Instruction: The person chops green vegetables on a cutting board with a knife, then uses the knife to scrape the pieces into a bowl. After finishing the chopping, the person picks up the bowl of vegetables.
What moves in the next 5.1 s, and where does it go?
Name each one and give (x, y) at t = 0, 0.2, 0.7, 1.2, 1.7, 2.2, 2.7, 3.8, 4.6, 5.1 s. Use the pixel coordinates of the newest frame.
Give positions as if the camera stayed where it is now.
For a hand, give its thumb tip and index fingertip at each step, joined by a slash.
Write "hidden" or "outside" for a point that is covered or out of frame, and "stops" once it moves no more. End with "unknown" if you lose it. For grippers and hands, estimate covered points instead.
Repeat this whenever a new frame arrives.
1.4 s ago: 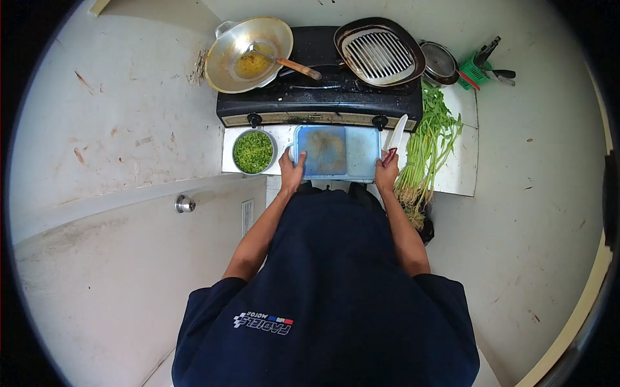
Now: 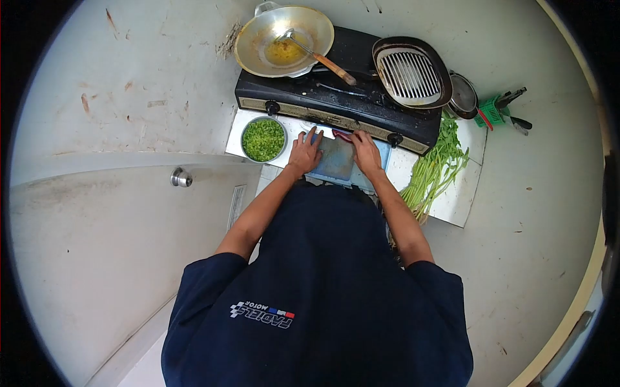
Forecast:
bowl of chopped greens: (263, 139) (263, 139) (263, 139) (266, 140) (257, 141) (271, 156) (271, 155) (269, 142) (306, 180) (341, 240)
left hand: (321, 152)/(322, 132) (317, 150)/(318, 132) (241, 137)/(241, 134) (240, 138)/(250, 137) (224, 125)/(252, 125) (244, 125)/(279, 132) (246, 126)/(279, 133) (238, 121)/(270, 123) (284, 146)/(315, 163) (326, 212)/(344, 218)
right hand: (358, 150)/(350, 136) (354, 153)/(351, 139) (315, 151)/(315, 143) (283, 143)/(286, 141) (278, 150)/(280, 144) (285, 132)/(287, 121) (266, 151)/(269, 136) (252, 157)/(249, 145) (329, 205)/(330, 195) (367, 269)/(372, 248)

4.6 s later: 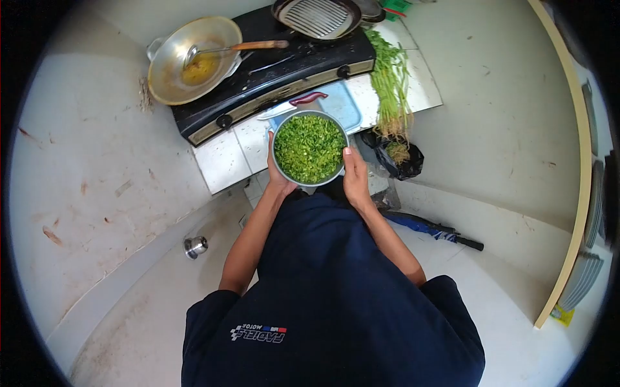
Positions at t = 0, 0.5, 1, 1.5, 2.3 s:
bowl of chopped greens: (309, 148) (380, 177) (411, 202) (392, 171) (386, 184)
left hand: (269, 134)/(305, 129) (346, 162)/(360, 157) (395, 178)/(401, 182) (383, 145)/(384, 151) (374, 164)/(373, 168)
right hand: (347, 150)/(338, 145) (415, 178)/(402, 161) (432, 207)/(417, 196) (413, 181)/(400, 173) (403, 192)/(392, 186)

